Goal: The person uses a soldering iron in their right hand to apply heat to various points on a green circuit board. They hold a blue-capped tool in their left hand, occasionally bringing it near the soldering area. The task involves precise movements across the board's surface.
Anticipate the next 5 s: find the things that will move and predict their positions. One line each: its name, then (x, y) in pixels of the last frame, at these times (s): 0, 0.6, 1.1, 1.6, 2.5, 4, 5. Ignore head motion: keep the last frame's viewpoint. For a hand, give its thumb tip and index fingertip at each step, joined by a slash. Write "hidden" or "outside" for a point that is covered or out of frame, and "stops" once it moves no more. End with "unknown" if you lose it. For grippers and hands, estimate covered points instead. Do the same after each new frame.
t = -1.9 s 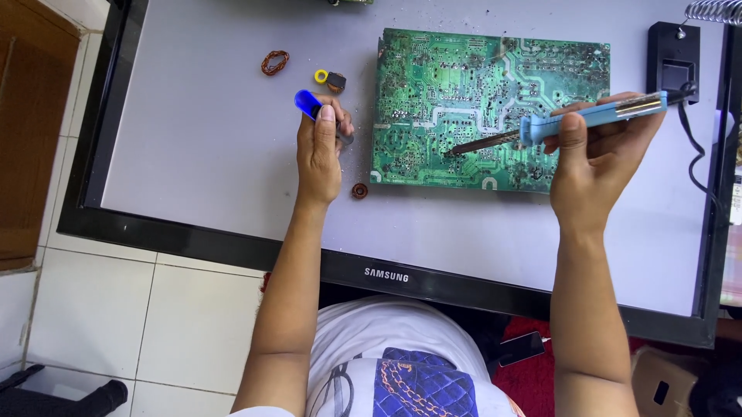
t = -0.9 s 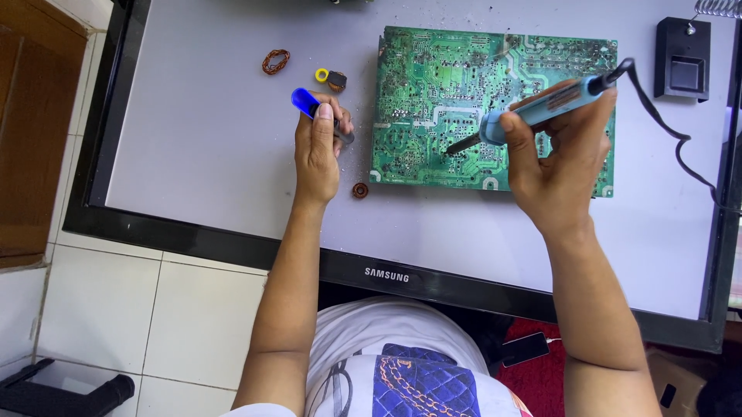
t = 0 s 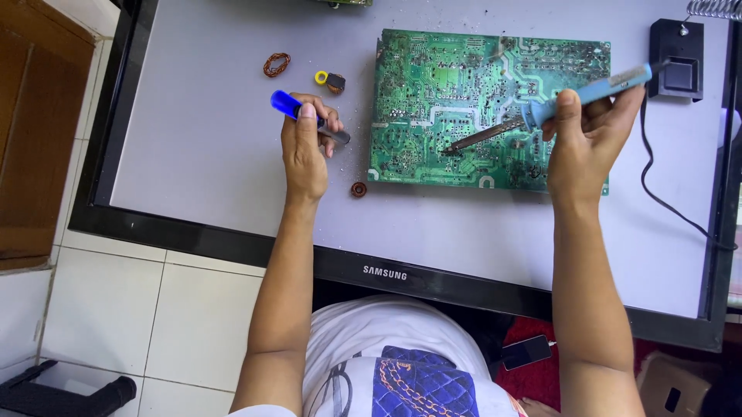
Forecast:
light blue soldering iron: (550, 109) (543, 111) (538, 127) (566, 126) (582, 120) (532, 131) (525, 125)
blue-capped desoldering pump: (311, 118) (311, 120) (307, 115) (415, 122) (365, 113) (321, 117) (326, 114)
left hand: (305, 108)/(323, 115) (306, 110)/(323, 117) (297, 103)/(318, 112) (422, 114)/(435, 129) (395, 110)/(390, 103) (324, 107)/(337, 114) (330, 107)/(344, 118)
right hand: (570, 87)/(599, 80) (559, 108)/(586, 85) (548, 131)/(571, 111) (588, 119)/(618, 105) (609, 109)/(639, 101) (550, 142)/(575, 113) (522, 124)/(554, 107)

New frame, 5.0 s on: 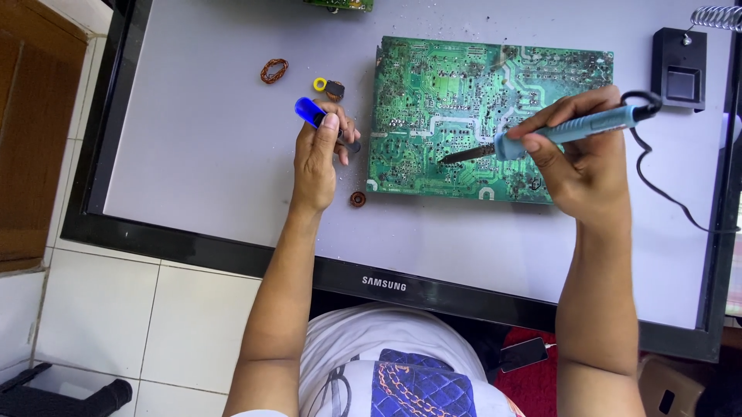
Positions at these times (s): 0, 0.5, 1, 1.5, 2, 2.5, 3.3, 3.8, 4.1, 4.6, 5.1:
light blue soldering iron: (529, 139) (552, 154) (536, 173) (530, 177) (537, 162) (545, 148) (544, 97) (527, 77) (522, 74) (513, 73) (508, 78)
right hand: (526, 138)/(559, 121) (568, 146)/(600, 139) (545, 171)/(588, 164) (533, 173)/(579, 172) (552, 146)/(602, 143) (562, 132)/(596, 132) (561, 69)/(576, 65) (535, 44)/(552, 44) (528, 39)/(545, 39) (516, 64)/(526, 41) (510, 76)/(513, 51)

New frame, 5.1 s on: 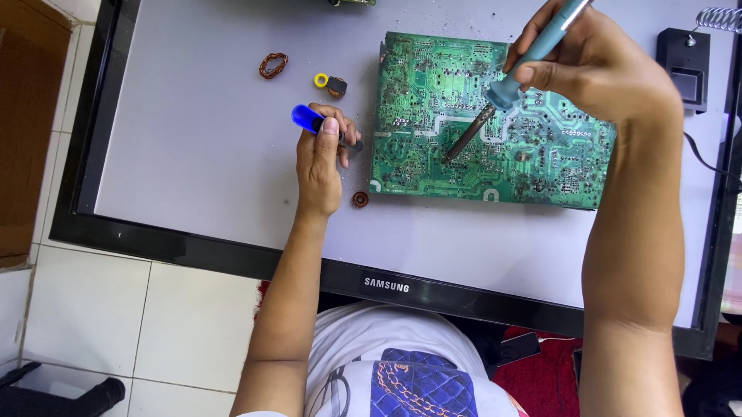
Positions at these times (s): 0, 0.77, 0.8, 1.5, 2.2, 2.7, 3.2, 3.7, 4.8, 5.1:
light blue soldering iron: (516, 79) (522, 81) (523, 81) (531, 88) (538, 97) (570, 116) (567, 121) (550, 119) (544, 99) (546, 105)
blue-capped desoldering pump: (325, 127) (328, 127) (328, 127) (328, 126) (392, 138) (399, 136) (345, 123) (346, 124) (330, 121) (333, 123)
left hand: (328, 122)/(342, 129) (331, 122)/(344, 129) (331, 123)/(344, 129) (327, 117)/(346, 126) (401, 130)/(413, 141) (401, 137)/(422, 141) (339, 115)/(359, 125) (353, 125)/(366, 126) (332, 120)/(350, 131) (338, 123)/(351, 133)
right hand: (518, 77)/(522, 52) (514, 71)/(538, 61) (515, 69)/(541, 58) (530, 68)/(555, 71) (540, 80)/(567, 87) (582, 101)/(600, 102) (583, 104)/(596, 106) (566, 101)/(575, 102) (542, 78)/(566, 74) (552, 83)/(573, 79)

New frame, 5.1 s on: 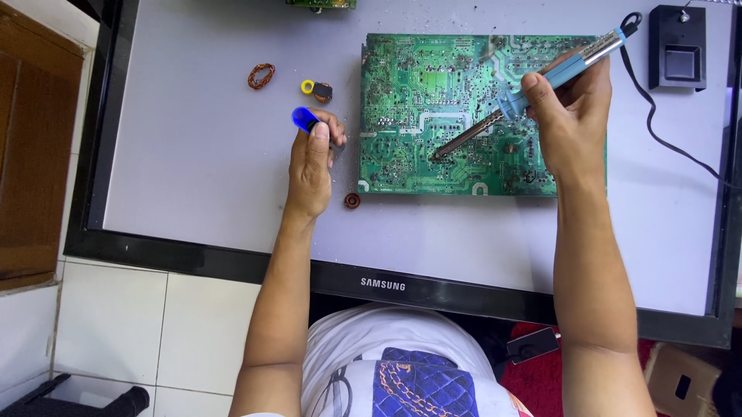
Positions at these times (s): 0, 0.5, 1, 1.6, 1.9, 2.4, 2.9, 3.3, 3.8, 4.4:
light blue soldering iron: (527, 94) (563, 100) (578, 94) (579, 95) (579, 94) (573, 98) (538, 106) stops
blue-capped desoldering pump: (317, 127) (292, 123) (409, 126) (414, 131) (418, 124) (350, 124) (318, 124) (329, 121) (321, 125) (317, 126)
left hand: (321, 127)/(336, 136) (284, 118)/(309, 123) (415, 125)/(430, 137) (423, 130)/(435, 141) (448, 141)/(443, 127) (382, 119)/(382, 122) (294, 124)/(333, 125) (328, 110)/(351, 137) (328, 119)/(343, 128) (318, 119)/(334, 129)
right hand: (530, 72)/(552, 66) (583, 79)/(599, 76) (602, 72)/(615, 73) (605, 71)/(617, 72) (603, 72)/(617, 73) (597, 75)/(614, 74) (554, 84)/(577, 78) (551, 98)/(576, 79) (546, 98)/(571, 83) (539, 94)/(572, 85)

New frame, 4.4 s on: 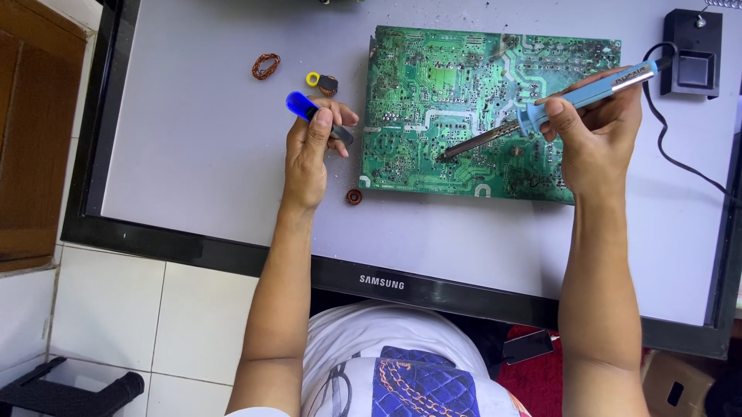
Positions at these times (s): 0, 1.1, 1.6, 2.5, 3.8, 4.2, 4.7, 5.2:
light blue soldering iron: (545, 112) (587, 102) (591, 101) (553, 110) (526, 141) (522, 146) (527, 142) (538, 139)
blue-capped desoldering pump: (320, 120) (415, 124) (443, 124) (326, 122) (322, 114) (327, 117) (320, 121) (335, 114)
left hand: (322, 113)/(338, 124) (426, 117)/(436, 134) (477, 149)/(461, 136) (315, 107)/(344, 128) (327, 107)/(341, 121) (336, 112)/(346, 122) (326, 116)/(341, 127) (335, 105)/(356, 115)
right hand: (548, 96)/(582, 88) (605, 84)/(632, 79) (610, 82)/(635, 77) (562, 93)/(591, 86) (512, 141)/(522, 133) (507, 149)/(531, 130) (512, 145)/(539, 126) (529, 141)/(552, 123)

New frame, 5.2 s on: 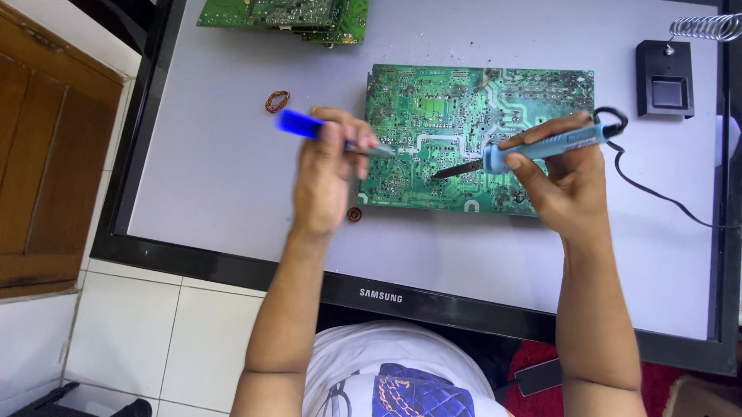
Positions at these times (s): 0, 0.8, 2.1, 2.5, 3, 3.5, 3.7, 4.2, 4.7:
light blue soldering iron: (517, 154) (514, 154) (574, 137) (586, 134) (542, 137) (546, 138) (546, 135) (536, 137) (546, 134)
blue-capped desoldering pump: (333, 136) (391, 143) (421, 149) (398, 139) (307, 148) (315, 138) (299, 131) (308, 115) (407, 137)
left hand: (332, 128)/(351, 136) (389, 133)/(404, 148) (460, 165)/(442, 151) (428, 146)/(428, 144) (281, 135)/(320, 150) (313, 127)/(334, 133) (290, 122)/(312, 126) (277, 93)/(312, 119) (405, 127)/(420, 143)
right hand: (509, 156)/(528, 140) (502, 158)/(525, 144) (578, 134)/(605, 117) (591, 124)/(630, 109) (552, 124)/(574, 116) (561, 123)/(586, 113) (559, 121)/(584, 111) (544, 122)/(567, 114) (560, 117)/(583, 111)

